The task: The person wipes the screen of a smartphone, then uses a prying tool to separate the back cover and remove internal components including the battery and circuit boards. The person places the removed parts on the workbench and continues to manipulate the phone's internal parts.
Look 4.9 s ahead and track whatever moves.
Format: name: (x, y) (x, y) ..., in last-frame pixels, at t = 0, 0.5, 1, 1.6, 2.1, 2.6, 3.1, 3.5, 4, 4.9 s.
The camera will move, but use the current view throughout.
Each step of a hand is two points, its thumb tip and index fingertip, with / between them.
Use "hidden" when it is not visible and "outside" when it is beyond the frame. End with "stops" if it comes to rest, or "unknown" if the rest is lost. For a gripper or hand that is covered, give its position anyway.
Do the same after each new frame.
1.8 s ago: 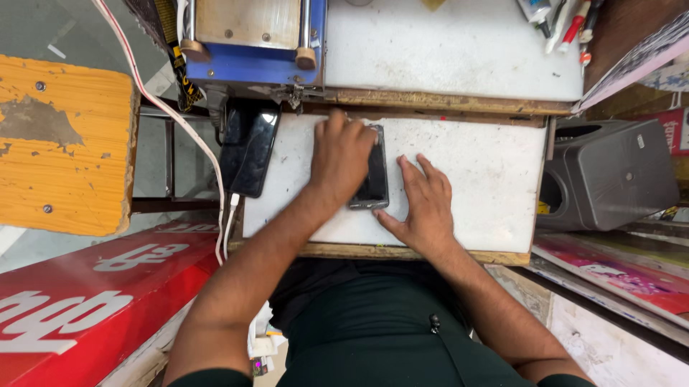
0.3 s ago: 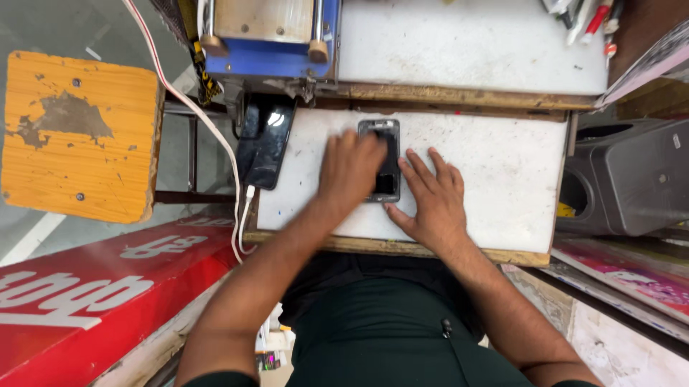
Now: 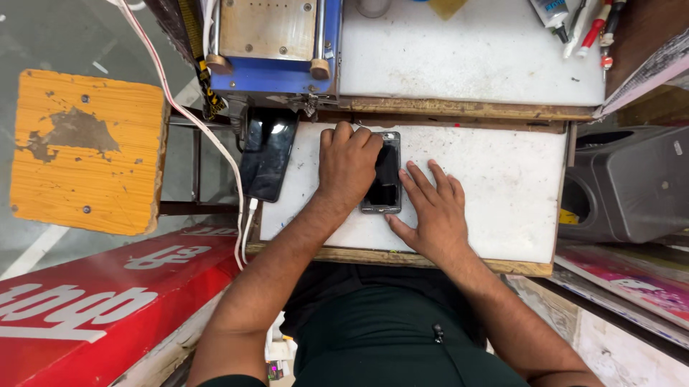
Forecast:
black-screen smartphone: (383, 173) (383, 173) (383, 173) (383, 173) (383, 173) (383, 173) (383, 173) (383, 173) (379, 175) (376, 186)
small crumpled wipe: hidden hidden hidden hidden hidden (378, 236) (374, 262) (375, 262) (347, 269) hidden
left hand: (372, 164)/(377, 159) (362, 174)/(365, 162) (363, 177)/(368, 164) (363, 179)/(366, 162) (363, 209)/(363, 206) (363, 232)/(369, 224) (371, 260)/(370, 254) (370, 261)/(368, 259) (347, 255)/(337, 261) (352, 180)/(355, 168)
right hand: (390, 217)/(402, 171) (389, 219)/(401, 173) (388, 219)/(401, 176) (391, 221)/(401, 177) (390, 220)/(401, 176) (392, 233)/(383, 215) (380, 267)/(380, 261) (383, 261)/(382, 242) (408, 176)/(349, 175) (390, 217)/(401, 173)

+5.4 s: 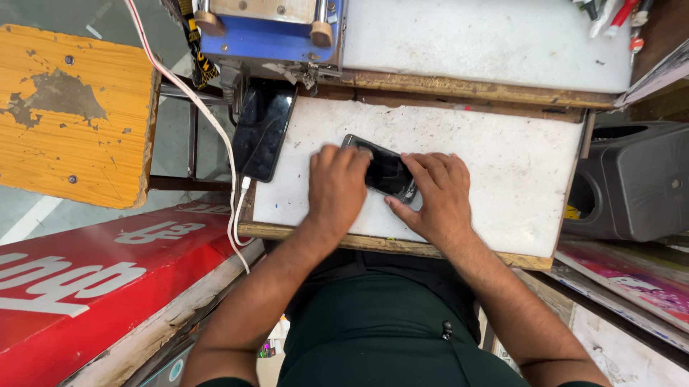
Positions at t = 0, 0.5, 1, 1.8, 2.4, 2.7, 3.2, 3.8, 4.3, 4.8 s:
black-screen smartphone: (382, 169) (389, 169) (384, 167) (368, 160) (388, 170) (373, 164) (385, 166) (392, 171) stops
left hand: (360, 159)/(364, 149) (380, 157)/(384, 151) (388, 166)/(392, 156) (400, 159)/(404, 157) (379, 164)/(385, 149) (394, 161)/(398, 155) (397, 160)/(399, 157) (371, 149)/(371, 147) (365, 151)/(369, 152) (385, 154)/(385, 147)
right hand: (389, 199)/(405, 156) (401, 206)/(420, 150) (403, 203)/(422, 154) (403, 201)/(426, 153) stops

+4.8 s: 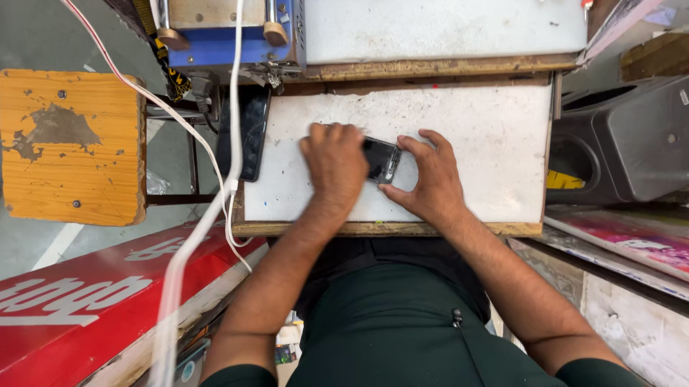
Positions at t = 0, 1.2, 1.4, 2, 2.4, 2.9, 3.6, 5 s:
black-screen smartphone: (371, 158) (370, 157) (353, 152) (365, 157) (364, 157) (352, 154) (361, 157) (358, 152)
left hand: (364, 143)/(363, 137) (356, 137)/(356, 140) (371, 144)/(370, 143) (349, 135)/(349, 135) (351, 136)/(352, 133) (373, 142)/(375, 142) (338, 140)/(339, 136) (362, 161)/(364, 153)

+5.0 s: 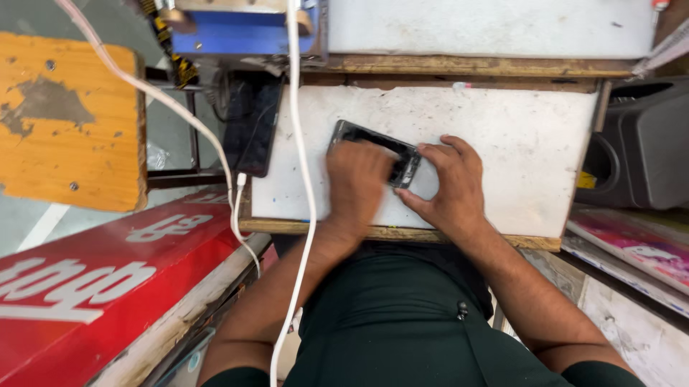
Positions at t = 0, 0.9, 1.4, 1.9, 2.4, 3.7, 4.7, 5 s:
black-screen smartphone: (376, 151) (373, 156) (373, 156) (374, 151) (374, 151) (388, 162) (384, 166) (375, 167)
small crumpled wipe: hidden (337, 144) (343, 153) (347, 182) (377, 224) hidden (281, 165) (281, 165)
left hand: (380, 161)/(383, 153) (349, 160)/(353, 156) (343, 165)/(347, 159) (338, 184)/(341, 180) (377, 237)/(370, 214) (273, 110)/(268, 109) (370, 190)/(366, 137) (370, 173)/(364, 144)
right hand: (404, 190)/(424, 148) (396, 198)/(418, 157) (399, 196)/(418, 156) (417, 184)/(425, 156) (376, 233)/(383, 223) (419, 197)/(423, 149) (398, 163)/(394, 135) (392, 161)/(384, 146)

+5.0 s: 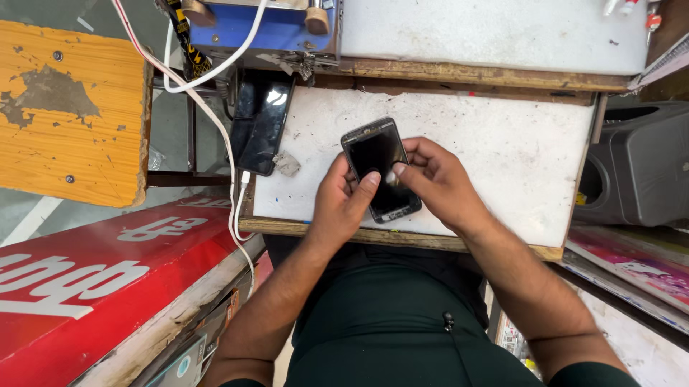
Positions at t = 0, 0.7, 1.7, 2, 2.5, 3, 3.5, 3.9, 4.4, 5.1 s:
black-screen smartphone: (380, 170) (390, 171) (387, 162) (390, 172) (387, 173) (381, 150) (391, 151) (415, 136) (422, 140) (428, 142)
small thin prying tool: hidden hidden hidden hidden (431, 171) (426, 180) (432, 166) (437, 153) (444, 137) hidden
left hand: (376, 175)/(369, 147) (409, 203)/(369, 131) (391, 190)/(385, 121) (384, 194)/(394, 141) (382, 185)/(405, 155) (385, 150)/(353, 101) (400, 159)/(374, 105) (424, 168)/(435, 90) (424, 175)/(445, 103) (426, 175)/(456, 113)
right hand: (398, 163)/(390, 149) (431, 165)/(419, 145) (467, 202)/(449, 164) (477, 159)/(462, 131) (431, 176)/(419, 157) (425, 181)/(418, 164) (430, 185)/(421, 161) (430, 162)/(425, 130) (437, 165)/(434, 145) (443, 169)/(446, 153)

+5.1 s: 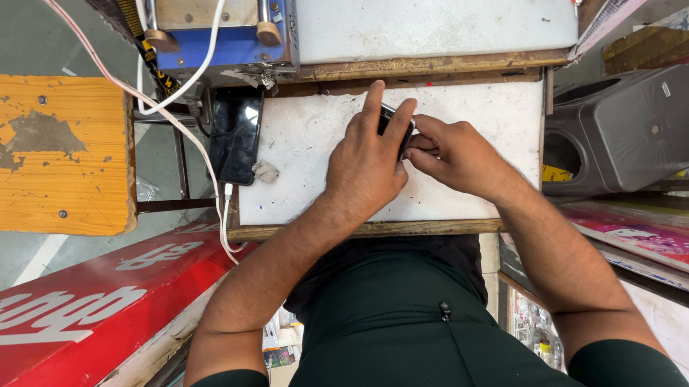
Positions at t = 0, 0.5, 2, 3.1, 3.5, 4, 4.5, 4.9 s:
black-screen smartphone: (393, 133) (397, 138) (383, 148) (387, 151) (393, 139) (364, 122) (336, 138) (343, 138)
silver phone back cover: hidden hidden hidden hidden hidden (391, 143) (408, 144) (410, 145)
small thin prying tool: hidden hidden (420, 150) (424, 131) (420, 90) (415, 95) (424, 85) (424, 84)
left hand: (397, 165)/(411, 101) (397, 172)/(393, 106) (361, 177)/(396, 136) (362, 179)/(396, 139) (385, 178)/(376, 115) (346, 143)/(349, 123) (315, 151)/(325, 136) (326, 160)/(329, 141)
right hand: (410, 156)/(411, 141) (420, 146)/(413, 120) (423, 157)/(411, 137) (423, 131)/(406, 119) (424, 85)/(405, 81) (415, 101)/(409, 90) (425, 103)/(423, 92) (430, 150)/(433, 125)

